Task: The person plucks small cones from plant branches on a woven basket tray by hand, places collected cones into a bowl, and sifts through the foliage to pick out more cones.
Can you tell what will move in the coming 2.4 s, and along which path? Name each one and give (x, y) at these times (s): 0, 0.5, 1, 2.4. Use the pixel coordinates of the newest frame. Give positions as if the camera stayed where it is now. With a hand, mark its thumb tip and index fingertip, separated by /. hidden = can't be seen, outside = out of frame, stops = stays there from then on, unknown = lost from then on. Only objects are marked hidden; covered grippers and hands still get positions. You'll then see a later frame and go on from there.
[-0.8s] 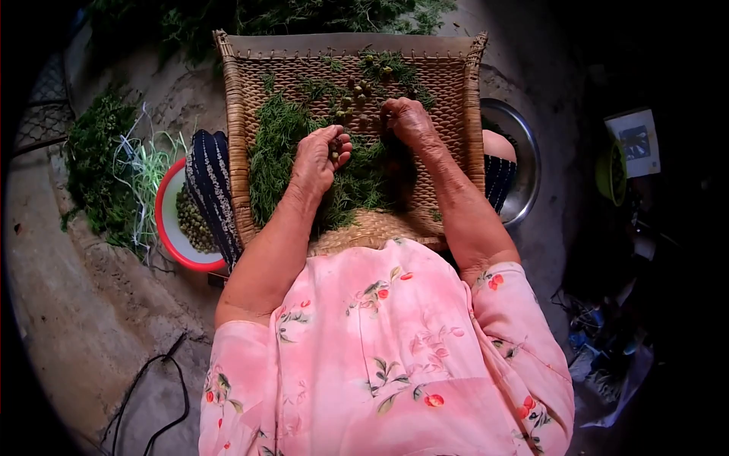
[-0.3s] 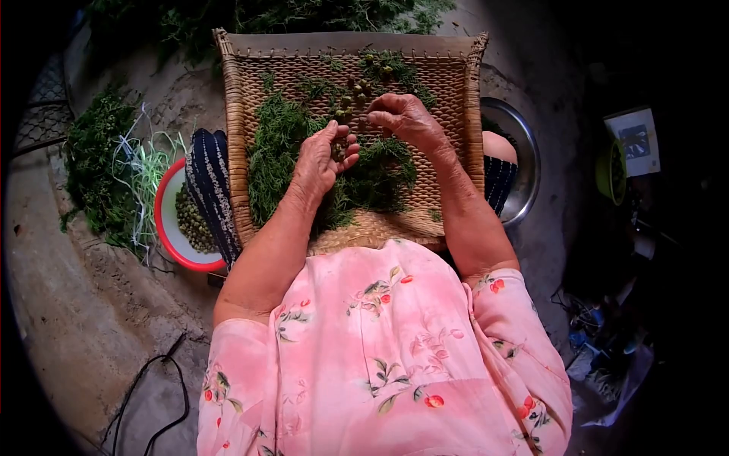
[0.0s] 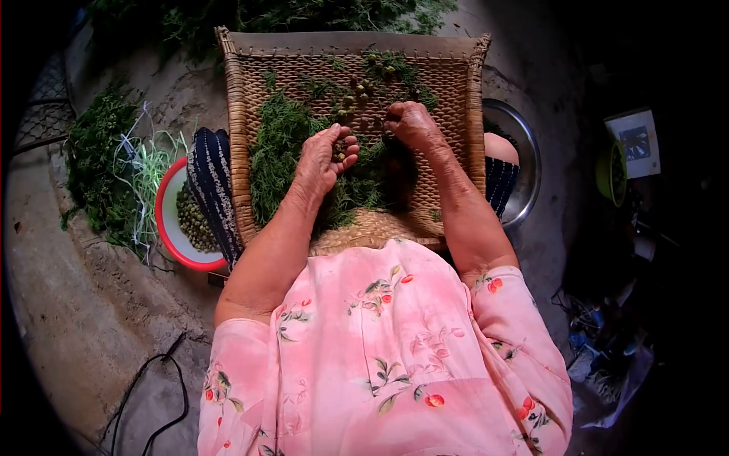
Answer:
small green foliage sprig: (424, 96) (424, 96) (424, 96) (404, 105)
right hand: (387, 124)/(391, 118) (394, 124)/(388, 117) (387, 133)/(384, 126) (413, 103)/(405, 97)

